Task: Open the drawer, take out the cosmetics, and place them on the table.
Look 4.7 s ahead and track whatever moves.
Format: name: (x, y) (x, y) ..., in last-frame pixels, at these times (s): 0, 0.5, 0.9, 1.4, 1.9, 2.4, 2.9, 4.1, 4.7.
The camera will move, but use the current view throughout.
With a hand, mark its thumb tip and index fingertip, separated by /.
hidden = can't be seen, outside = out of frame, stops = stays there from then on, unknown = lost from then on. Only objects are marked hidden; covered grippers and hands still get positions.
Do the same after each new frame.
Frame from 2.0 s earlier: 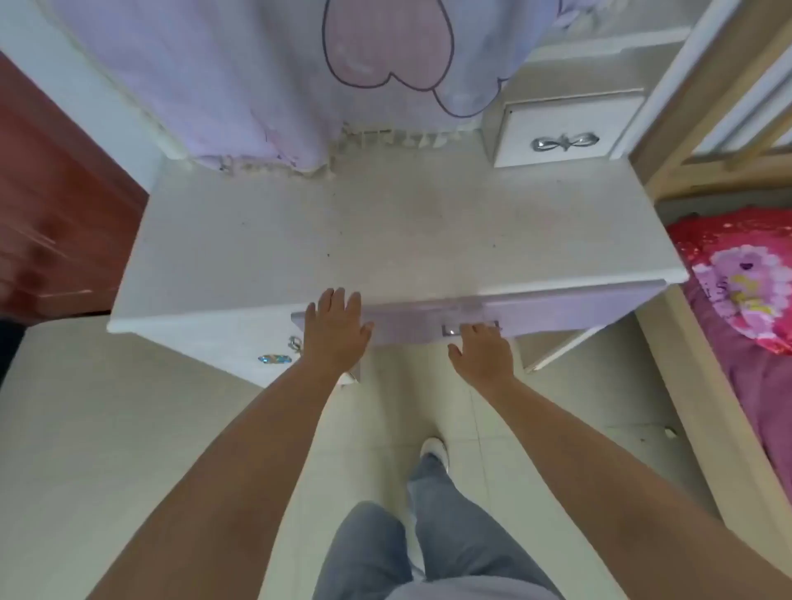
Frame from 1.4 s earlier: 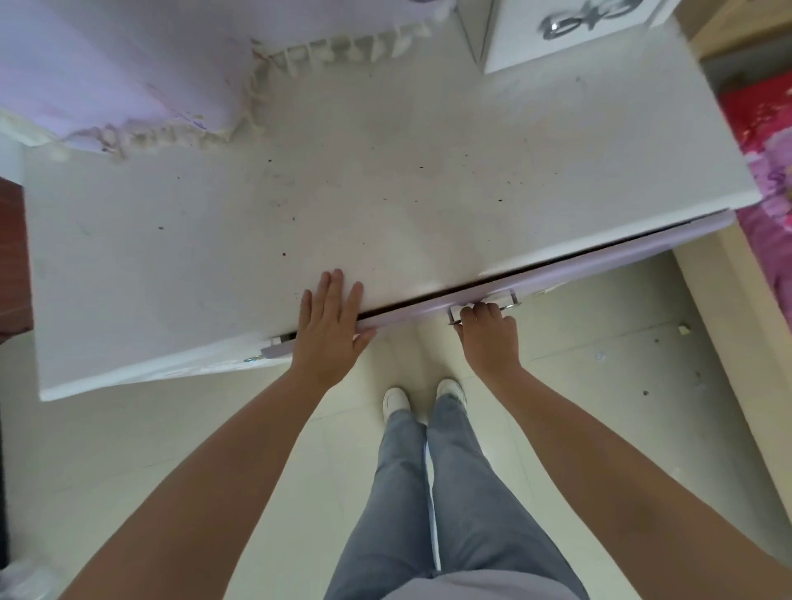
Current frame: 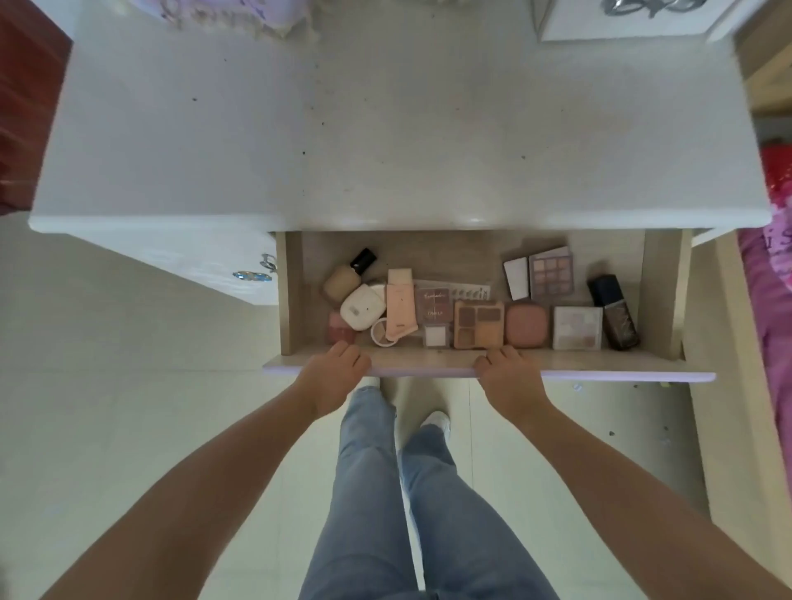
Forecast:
wooden drawer with lilac front: (485, 312) (486, 312) (478, 336) stops
beige foundation bottle with black cap: (346, 277) (346, 277) (346, 277) (329, 265) (287, 257) (28, 163) (24, 159) hidden (52, 167)
peach pink cosmetic tube: (401, 304) (401, 304) (401, 304) (401, 312) (363, 296) (130, 187) (106, 183) (114, 168) (114, 168)
squat white cosmetic bottle: (363, 307) (363, 307) (363, 307) (363, 307) (363, 307) (363, 307) (363, 307) (356, 308) (254, 287)
small round white jar: (384, 333) (384, 333) (384, 333) (384, 333) hidden hidden hidden (379, 330) (344, 331)
left hand: (316, 411)/(341, 387) (326, 411)/(348, 389) (341, 314)/(336, 297) (335, 295)/(333, 281) (314, 300)/(314, 280) (76, 187)/(73, 182) (44, 173)/(45, 169) (353, 315)/(343, 304) (256, 298)/(246, 284)
right hand: (498, 406)/(490, 388) (493, 399)/(489, 380) (417, 324)/(426, 307) (398, 291)/(409, 286) (362, 285)/(368, 268) (119, 162)/(127, 147) (103, 153)/(128, 154) (386, 341)/(383, 317) (344, 335)/(352, 319)

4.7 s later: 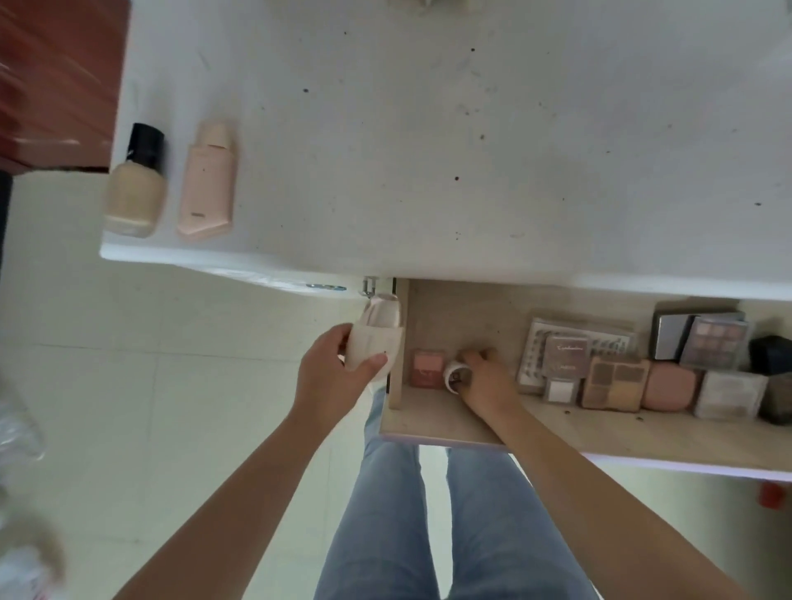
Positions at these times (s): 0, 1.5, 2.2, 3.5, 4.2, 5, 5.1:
squat white cosmetic bottle: (375, 336) (270, 191) stops
small round white jar: (458, 376) (333, 185) stops
clear false eyelash tray: (575, 345) (575, 345) (553, 361) (433, 192) (438, 183) (475, 209) (471, 214)
small mauve eyeshadow quad: (566, 356) (566, 357) (562, 362) (523, 209) (578, 213) (608, 216) (607, 216)
left hand: (380, 354)/(363, 331) (461, 352)/(466, 338) (531, 343)/(525, 319) (391, 244)/(386, 258) (386, 228)/(378, 234) (409, 156)/(416, 139) (402, 154)/(402, 121)
right hand: (455, 379)/(459, 356) (556, 360)/(551, 356) (587, 362)/(585, 346) (543, 212)/(561, 184) (601, 216)/(600, 192) (648, 220)/(640, 218) (646, 218)/(650, 211)

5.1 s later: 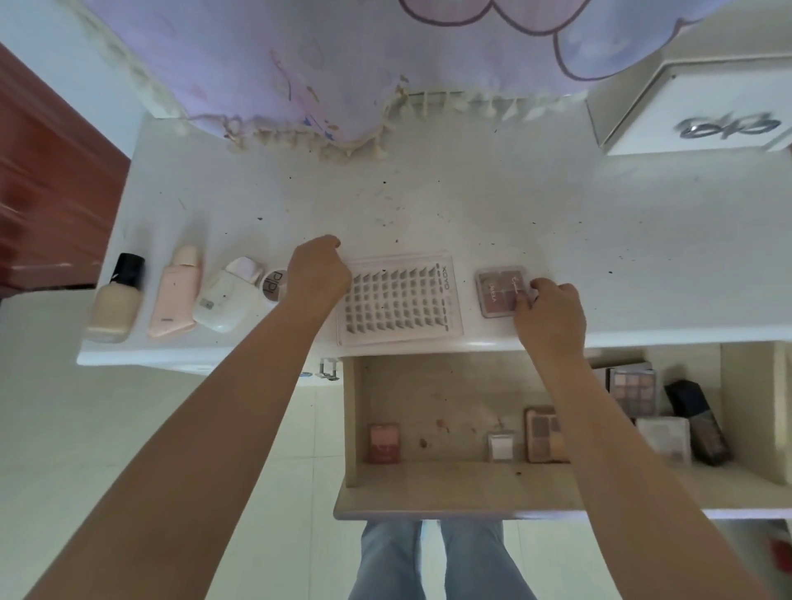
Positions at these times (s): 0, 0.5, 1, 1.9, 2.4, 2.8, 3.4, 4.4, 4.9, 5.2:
small pink blush case: (384, 443) hidden hidden (564, 292) stops
tiny white square eyeshadow: (500, 445) (500, 447) (518, 453) (618, 291) stops
tan contour palette: (547, 434) (547, 434) (547, 434) (547, 434) (559, 435) (554, 442) (684, 290) (697, 289) stops
nine-pan eyeshadow palette: (632, 391) (632, 391) (632, 391) (632, 391) (634, 391) (624, 401) (777, 280) (765, 285) stops
rounded pink compact: (608, 439) (608, 439) (608, 439) (608, 439) (608, 439) (608, 439) (608, 439) (609, 438) (612, 443) (625, 420)
rectangular mirrored palette: (604, 376) (604, 376) (604, 376) (604, 376) (604, 376) (604, 376) (604, 376) (609, 390) (638, 407) (744, 388)
left hand: (331, 260)/(332, 236) (386, 443)/(389, 422) (390, 442)/(390, 436) (549, 295)/(533, 289) (562, 436)/(545, 399) (545, 429)/(542, 424) (691, 264)/(682, 255) (606, 443)/(585, 424) (614, 448)/(592, 426) (625, 426)/(600, 400)
right hand: (526, 291)/(532, 285) (509, 451)/(494, 416) (510, 443)/(512, 449) (624, 277)/(627, 260) (642, 413)/(631, 375) (638, 401)/(633, 377) outside (634, 404)/(621, 360) (662, 406)/(657, 397) (774, 400)/(770, 381)

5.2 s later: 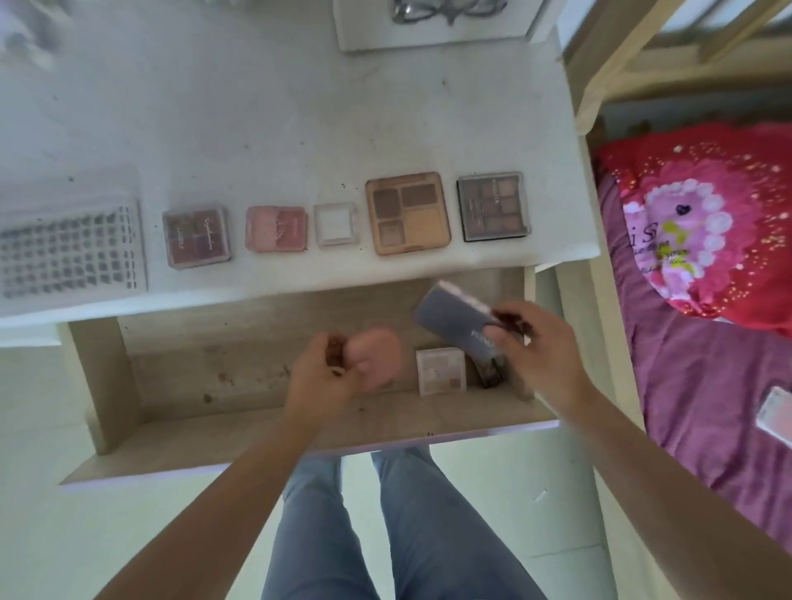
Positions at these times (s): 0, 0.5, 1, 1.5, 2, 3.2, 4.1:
rounded pink compact: (372, 358) (428, 157) (467, 175) (407, 128) (415, 121) stops
rectangular mirrored palette: (462, 319) (521, 118) (507, 113) (516, 103) stops
pale clear square palette: (441, 371) (441, 371) (441, 371) (441, 371) (442, 370) (444, 370) (343, 138)
dark square foundation bottle: (488, 371) (488, 371) (488, 371) (488, 371) (475, 340) (518, 357) (550, 167)
left hand: (365, 364)/(347, 340) (403, 130)/(394, 119) (454, 151)/(445, 141) (392, 104)/(380, 111) (435, 342)/(433, 327) (432, 367)/(428, 345) (320, 98)/(301, 96)
right hand: (483, 330)/(483, 311) (552, 72)/(570, 71) (542, 67)/(559, 62) (563, 193)/(575, 168) (481, 353)/(483, 328) (503, 375)/(528, 342) (545, 189)/(567, 165)

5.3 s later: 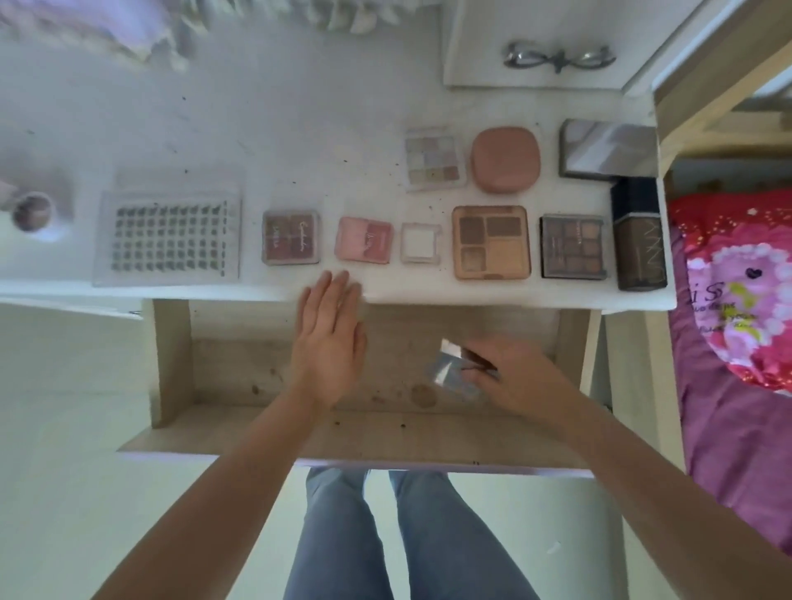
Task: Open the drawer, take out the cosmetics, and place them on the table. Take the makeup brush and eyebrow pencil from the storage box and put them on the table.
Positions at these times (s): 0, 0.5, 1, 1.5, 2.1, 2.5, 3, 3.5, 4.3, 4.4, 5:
wooden drawer with lilac front: (371, 393) (371, 393) (371, 393) (371, 393) (389, 379) (391, 352) (387, 322) (383, 331) hidden hidden hidden
square silver compact: (459, 367) (366, 156) (359, 168) (363, 165) (363, 165) (363, 165) (363, 165) (363, 165) hidden hidden hidden
left hand: (358, 322)/(354, 297) (330, 313)/(314, 269) (307, 342)/(295, 289) (264, 480)/(270, 454) (260, 459)/(230, 407) (276, 399)/(232, 351) (289, 352)/(236, 302) (226, 382)/(227, 343) outside outside unknown
right hand: (458, 369)/(460, 364) (348, 125)/(346, 116) (366, 178)/(366, 169) (412, 506)/(415, 477) (443, 458)/(454, 419) (443, 395)/(460, 349) (428, 350)/(454, 308) (349, 363)/(351, 336) outside outside unknown

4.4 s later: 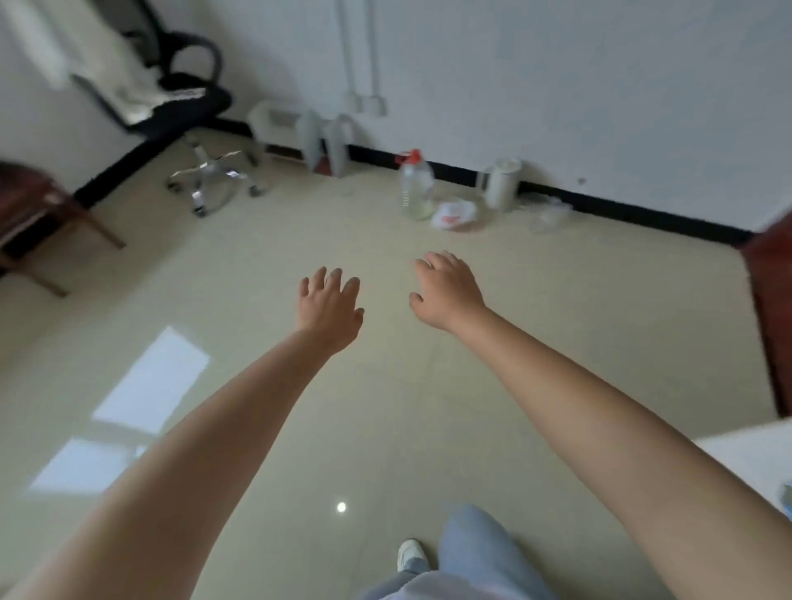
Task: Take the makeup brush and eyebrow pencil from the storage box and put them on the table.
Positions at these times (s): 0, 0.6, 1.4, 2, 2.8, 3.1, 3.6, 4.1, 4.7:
left hand: (358, 304)/(350, 275) (39, 223)/(16, 219) outside outside outside outside outside outside outside
right hand: (416, 291)/(421, 274) (101, 180)/(97, 168) outside outside outside outside outside outside outside

